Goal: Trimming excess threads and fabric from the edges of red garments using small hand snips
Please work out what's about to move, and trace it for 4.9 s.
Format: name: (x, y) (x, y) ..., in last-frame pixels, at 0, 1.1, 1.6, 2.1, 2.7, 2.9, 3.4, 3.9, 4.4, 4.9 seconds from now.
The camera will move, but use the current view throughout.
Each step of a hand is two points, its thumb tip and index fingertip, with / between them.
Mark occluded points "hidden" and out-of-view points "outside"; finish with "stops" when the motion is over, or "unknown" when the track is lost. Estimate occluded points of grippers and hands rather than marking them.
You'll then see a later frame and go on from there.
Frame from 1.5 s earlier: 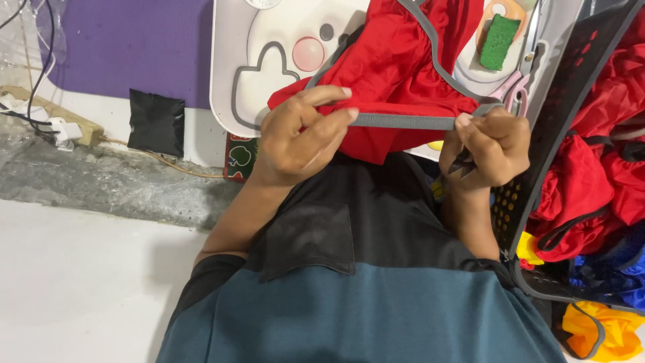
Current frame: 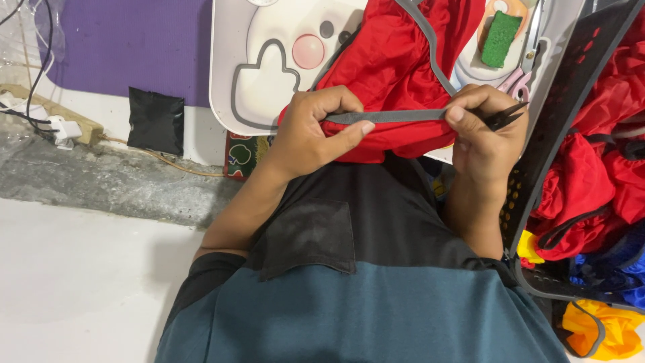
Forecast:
red garment with gray trim: (393, 71) (394, 66) (392, 72) (391, 72) (387, 80) (385, 80) (374, 91) (376, 92) (378, 82) (361, 89)
small black thread snips: (502, 117) (436, 145) (446, 162) (460, 161) (496, 114) (506, 105) (516, 98) (483, 101) (429, 144) (458, 157)
left hand: (371, 124)/(358, 129) (363, 102)/(364, 112) (355, 105)/(360, 117) (356, 108)/(355, 124) (357, 120)/(366, 128) (344, 118)/(358, 123) (334, 105)/(342, 120) (360, 112)/(368, 108) (364, 117)/(380, 106) (341, 103)/(340, 113)
right hand: (449, 108)/(451, 110) (412, 103)/(421, 94) (459, 109)/(449, 119) (465, 105)/(460, 119) (448, 102)/(443, 105) (460, 93)/(455, 99) (474, 84)/(463, 93) (451, 77)/(453, 70) (419, 86)/(423, 112) (466, 90)/(465, 110)

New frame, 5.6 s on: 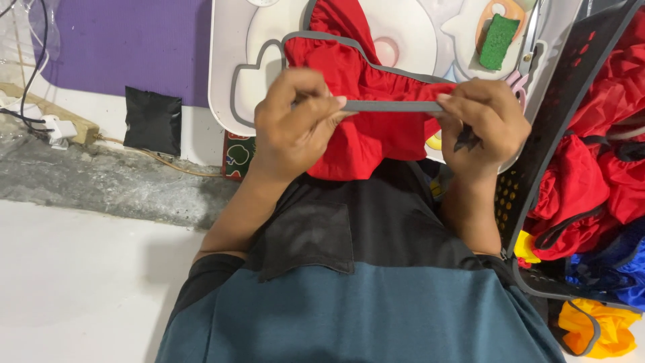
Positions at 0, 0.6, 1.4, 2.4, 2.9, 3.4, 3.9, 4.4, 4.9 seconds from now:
red garment with gray trim: (361, 91) (360, 99) (368, 103) (362, 102) (364, 102) (356, 94) (364, 94) stops
small black thread snips: (467, 137) (503, 113) (484, 126) (477, 103) (441, 146) (439, 168) (463, 129) (490, 101) (475, 92)
left hand: (349, 101)/(340, 101) (336, 93)/(334, 115) (342, 94)/(348, 97) (338, 101)/(338, 105) (340, 98)/(331, 109) (328, 108)/(330, 118) (361, 110)/(345, 107) (326, 103)/(328, 93) (346, 122)/(328, 124)
right hand: (441, 98)/(443, 101) (464, 89)/(460, 91) (455, 93)/(462, 79) (432, 85)/(434, 88) (427, 92)/(425, 105) (443, 116)/(438, 125) (439, 99)/(436, 97) (447, 79)/(447, 82) (432, 76)/(431, 79)

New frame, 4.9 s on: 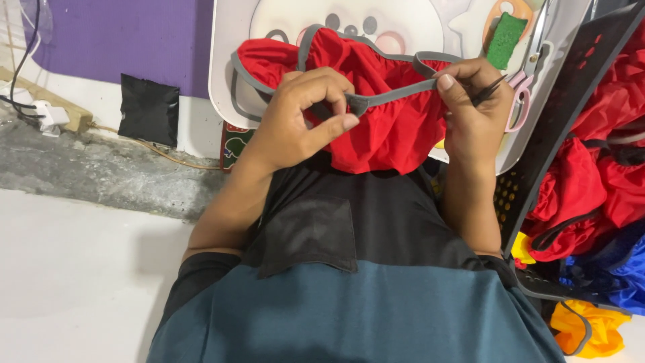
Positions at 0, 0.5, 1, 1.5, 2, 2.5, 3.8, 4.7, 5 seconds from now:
red garment with gray trim: (371, 95) (373, 97) (380, 82) (381, 86) stops
small black thread snips: (485, 93) (472, 103) (400, 115) (407, 115) (399, 121) (404, 122) (398, 125) stops
left hand: (355, 119)/(337, 121) (364, 106)/(361, 91) (372, 111)/(359, 104) (380, 111)/(375, 94) (383, 120)/(383, 103) (381, 116)/(385, 101) (387, 130)/(391, 115) (383, 125)/(388, 112) (382, 127)/(385, 111)
right hand: (443, 75)/(441, 79) (444, 78)/(453, 83) (387, 122)/(380, 106) (402, 123)/(411, 99) (393, 131)/(401, 104) (401, 134)/(405, 108) (394, 138)/(403, 111) (396, 140)/(402, 112) (390, 135)/(400, 112)

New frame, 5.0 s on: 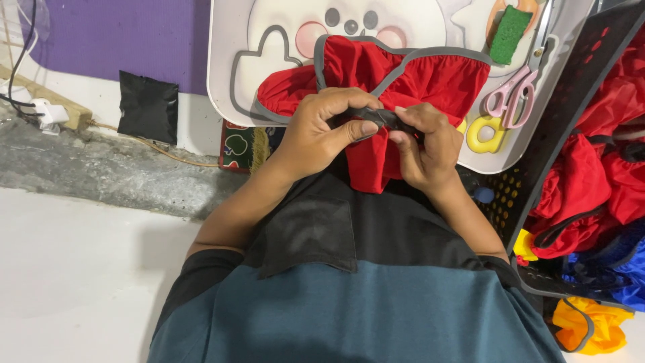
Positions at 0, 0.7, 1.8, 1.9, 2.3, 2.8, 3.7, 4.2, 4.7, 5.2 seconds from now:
small black thread snips: (394, 121) (398, 120) (405, 129) (405, 129) (406, 129) (405, 128) (399, 134) (395, 129) (398, 132) (412, 127)
right hand: (390, 133)/(400, 109) (398, 133)/(402, 110) (399, 141)/(408, 114) (399, 140)/(408, 115) (398, 141)/(409, 116) (398, 138)/(407, 115) (396, 145)/(404, 121) (393, 141)/(402, 117) (395, 145)/(403, 116) (409, 142)/(417, 111)

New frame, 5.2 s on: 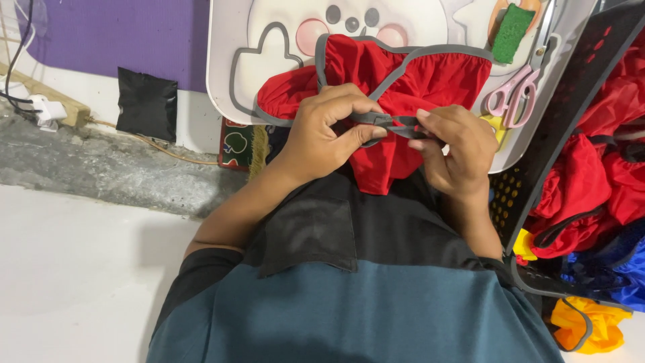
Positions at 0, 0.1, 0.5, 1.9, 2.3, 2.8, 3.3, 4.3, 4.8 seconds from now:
small black thread snips: (412, 127) (405, 127) (413, 121) (410, 126) (407, 126) (408, 123) (407, 131) (415, 132) (399, 131)
right hand: (410, 142)/(418, 111) (402, 139)/(410, 112) (408, 133)/(417, 104) (407, 138)/(417, 113) (406, 138)/(415, 115) (400, 132)/(412, 109) (399, 142)/(411, 118) (409, 143)/(418, 116) (401, 142)/(408, 116)

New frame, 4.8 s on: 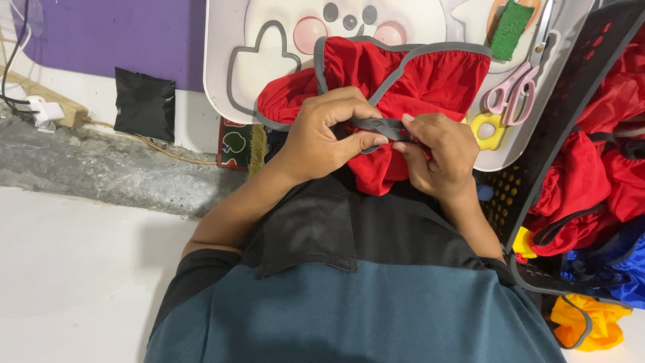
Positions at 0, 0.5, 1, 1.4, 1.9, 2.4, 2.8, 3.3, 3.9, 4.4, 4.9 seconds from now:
small black thread snips: (397, 130) (410, 131) (397, 131) (400, 133) (412, 130) (415, 130) (400, 135) (416, 135) (405, 134) stops
right hand: (399, 142)/(405, 115) (406, 145)/(413, 117) (397, 142)/(404, 117) (399, 146)/(406, 116) (408, 143)/(414, 111) (410, 141)/(417, 113) (398, 147)/(404, 119) (411, 147)/(422, 120) (401, 146)/(412, 120) stops

